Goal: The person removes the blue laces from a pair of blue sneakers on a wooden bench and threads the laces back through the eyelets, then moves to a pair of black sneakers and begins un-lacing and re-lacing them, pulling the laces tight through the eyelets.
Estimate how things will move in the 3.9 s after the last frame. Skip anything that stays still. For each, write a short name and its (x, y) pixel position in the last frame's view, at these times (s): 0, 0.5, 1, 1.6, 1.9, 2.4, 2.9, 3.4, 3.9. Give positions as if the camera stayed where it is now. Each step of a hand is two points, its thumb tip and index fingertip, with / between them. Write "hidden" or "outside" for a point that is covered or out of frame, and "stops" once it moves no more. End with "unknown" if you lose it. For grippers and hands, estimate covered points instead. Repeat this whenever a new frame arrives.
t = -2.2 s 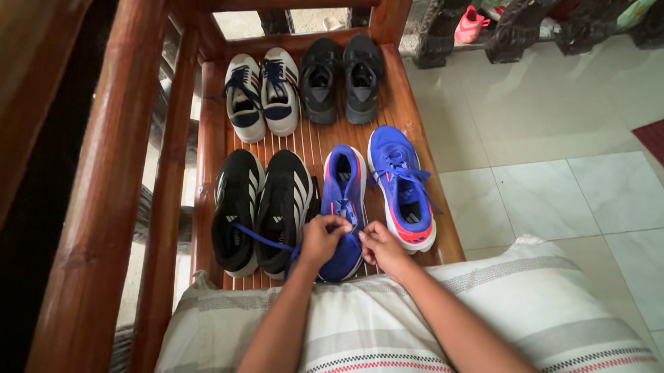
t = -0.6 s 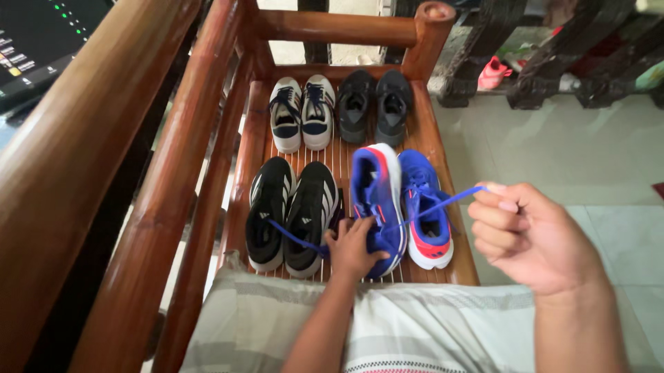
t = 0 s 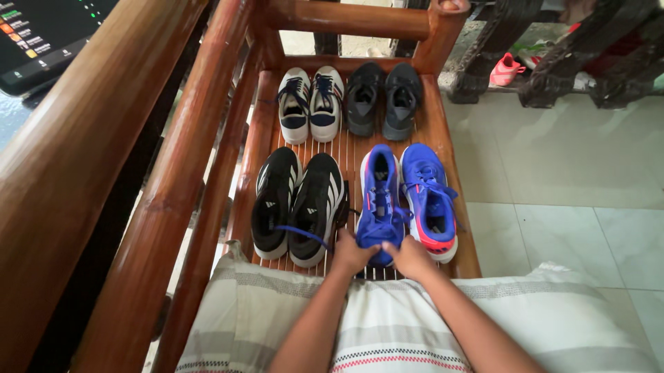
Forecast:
blue sneaker: (381, 207) (378, 206) (375, 208) (376, 198) (376, 205) (379, 209) (373, 196) stops
blue shoelace: (382, 223) (382, 223) (374, 220) (386, 211) (431, 216) (428, 234) (373, 209) (368, 210) (367, 208)
left hand: (385, 245)/(352, 227) (369, 244)/(340, 232) (363, 219)/(350, 212) (389, 244)/(387, 204) (385, 248)/(382, 211) (373, 222)/(355, 209) (369, 206)/(368, 189) (365, 206)/(366, 189) (349, 209)/(362, 190)
right hand: (381, 243)/(399, 253) (361, 245)/(362, 258) (397, 224)/(397, 204) (399, 208)/(403, 214) (617, 190)/(611, 211) (642, 187)/(638, 156) (380, 212)/(379, 210) (369, 215)/(374, 216) (370, 214)/(371, 213)

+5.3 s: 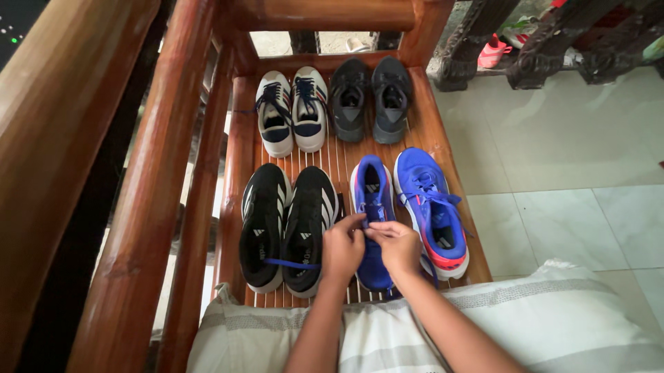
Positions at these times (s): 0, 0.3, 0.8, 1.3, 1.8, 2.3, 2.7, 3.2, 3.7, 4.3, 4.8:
blue shoelace: (366, 226) (363, 225) (366, 210) (367, 225) (363, 219) (357, 221) (388, 236) (412, 273) (388, 220) (355, 230) (368, 208)
left hand: (358, 230)/(362, 213) (357, 223)/(358, 219) (282, 103)/(310, 115) (327, 197)/(341, 170) (344, 205)/(337, 207) (353, 244)/(343, 232) (343, 212)/(345, 237) (293, 235)/(283, 181) (388, 234)/(383, 229) (404, 232)/(403, 227) (378, 223)/(376, 220)
right hand: (370, 230)/(372, 224) (367, 231)/(373, 225) (370, 235)/(384, 220) (387, 215)/(381, 209) (401, 211)/(384, 212) (384, 218)/(379, 209) (383, 223)/(381, 211) (382, 231)/(380, 212) (387, 230)/(386, 219) (402, 226)/(388, 213) (388, 212)/(379, 202)

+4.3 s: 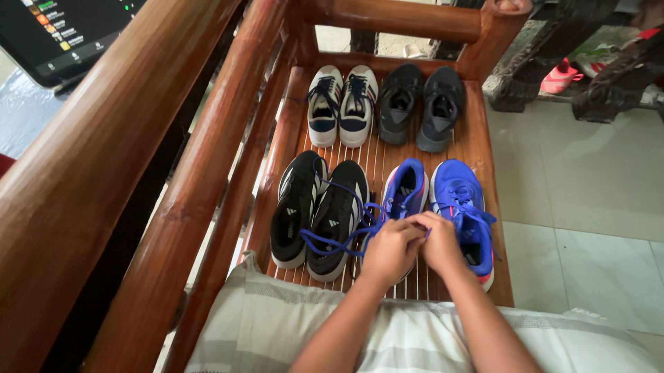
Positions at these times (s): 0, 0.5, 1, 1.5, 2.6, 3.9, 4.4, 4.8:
blue sneaker: (400, 212) (401, 220) (401, 220) (402, 221) (401, 224) (399, 218) (407, 227) (407, 234)
blue shoelace: (371, 230) (388, 212) (386, 222) (389, 225) (391, 224) (386, 215) (410, 213) (418, 235)
left hand: (419, 242)/(420, 237) (396, 229)/(394, 225) (393, 238)/(391, 237) (393, 237)/(389, 237) (402, 234)/(381, 235) (405, 223)/(403, 227) (405, 206)/(401, 200) (471, 174)/(466, 151)
right hand: (420, 236)/(407, 221) (408, 220)/(400, 208) (407, 221)/(408, 216) (410, 222)/(409, 217) (407, 219)/(404, 215) (423, 213)/(405, 202) (423, 206)/(409, 195) (422, 202)/(415, 205)

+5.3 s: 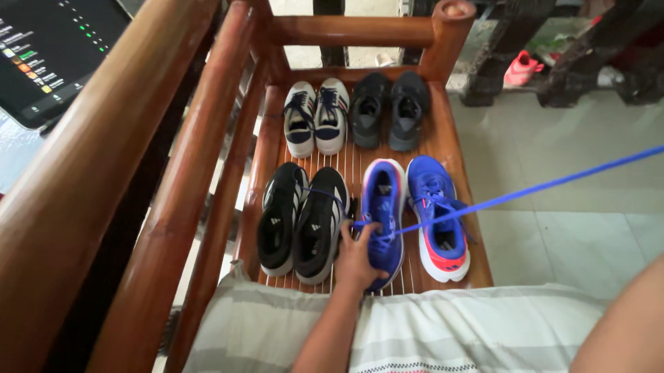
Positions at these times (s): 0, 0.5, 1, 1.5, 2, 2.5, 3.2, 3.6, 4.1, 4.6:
blue shoelace: (399, 232) (384, 209) (380, 215) (377, 214) (376, 215) (374, 217) (369, 215) stops
left hand: (385, 278)/(377, 227) (375, 223)/(365, 227) (371, 218)/(373, 201) (360, 213)/(370, 198) (365, 211)/(368, 200) (368, 214)/(364, 203) (362, 210)/(362, 208) (367, 211)/(361, 207) (363, 209)/(363, 197) (368, 209)/(365, 204)
right hand: outside/(650, 94) (453, 165)/(435, 156) (387, 214)/(383, 212) (382, 217)/(383, 216) (378, 213)/(381, 214) (373, 214)/(380, 209) (372, 215)/(381, 209) (376, 214)/(385, 202) (376, 215)/(394, 213) (373, 214)/(394, 218)

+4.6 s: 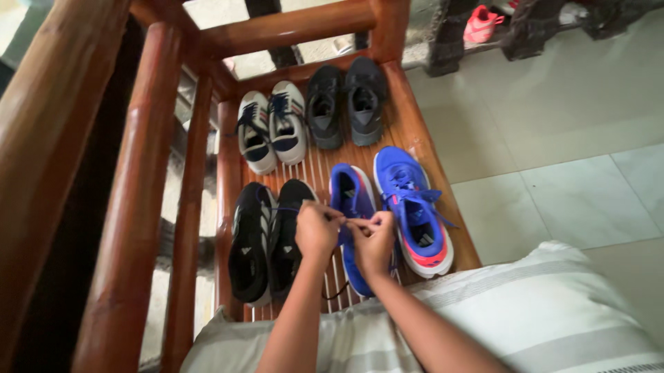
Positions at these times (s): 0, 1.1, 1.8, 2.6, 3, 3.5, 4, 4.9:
blue sneaker: (355, 226) (350, 232) (351, 227) (350, 227) (345, 229) (344, 228) (354, 213) (361, 214)
blue shoelace: (345, 222) (335, 235) (309, 243) (344, 228) (340, 238) (340, 223) (350, 210) (362, 211)
left hand: (342, 219)/(338, 214) (274, 137)/(199, 100) (267, 210)/(304, 220) (331, 217)/(331, 230) (293, 205)/(303, 213) (331, 209)/(335, 208) (349, 216)/(348, 218) (363, 217)/(361, 217)
right hand: (349, 222)/(372, 221) (347, 269)/(350, 216) (358, 214)/(351, 202) (346, 227)/(349, 222) (349, 303)/(349, 295) (350, 203)/(340, 191) (357, 201)/(357, 192) (361, 202)/(359, 193)

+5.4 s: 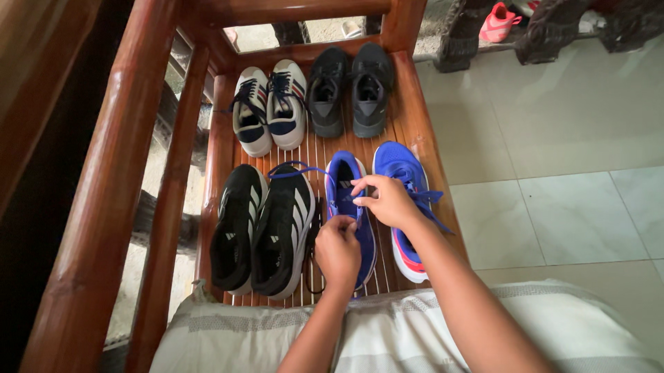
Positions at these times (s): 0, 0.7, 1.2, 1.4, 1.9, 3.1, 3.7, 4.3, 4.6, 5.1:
blue sneaker: (351, 216) (349, 217) (351, 219) (352, 222) (351, 222) (349, 221) (343, 226) (335, 230) stops
blue shoelace: (351, 214) (349, 208) (356, 205) (358, 210) (358, 210) (353, 207) (344, 212) (345, 219) (347, 220) (338, 227)
left hand: (352, 225)/(351, 223) (358, 210)/(351, 207) (363, 210)/(357, 211) (360, 214)/(357, 210) (356, 219)/(351, 211) (351, 200)/(349, 200) (324, 74)/(295, 34) (311, 198)/(312, 189) (324, 193)/(314, 188) (273, 186)/(288, 198)
right hand: (357, 203)/(357, 193) (362, 202)/(350, 188) (368, 200)/(351, 188) (369, 201)/(352, 187) (367, 201)/(362, 195) (359, 204)/(345, 179) (349, 177)/(350, 190) (417, 155)/(412, 175) (392, 159)/(376, 171) (434, 160)/(420, 169)

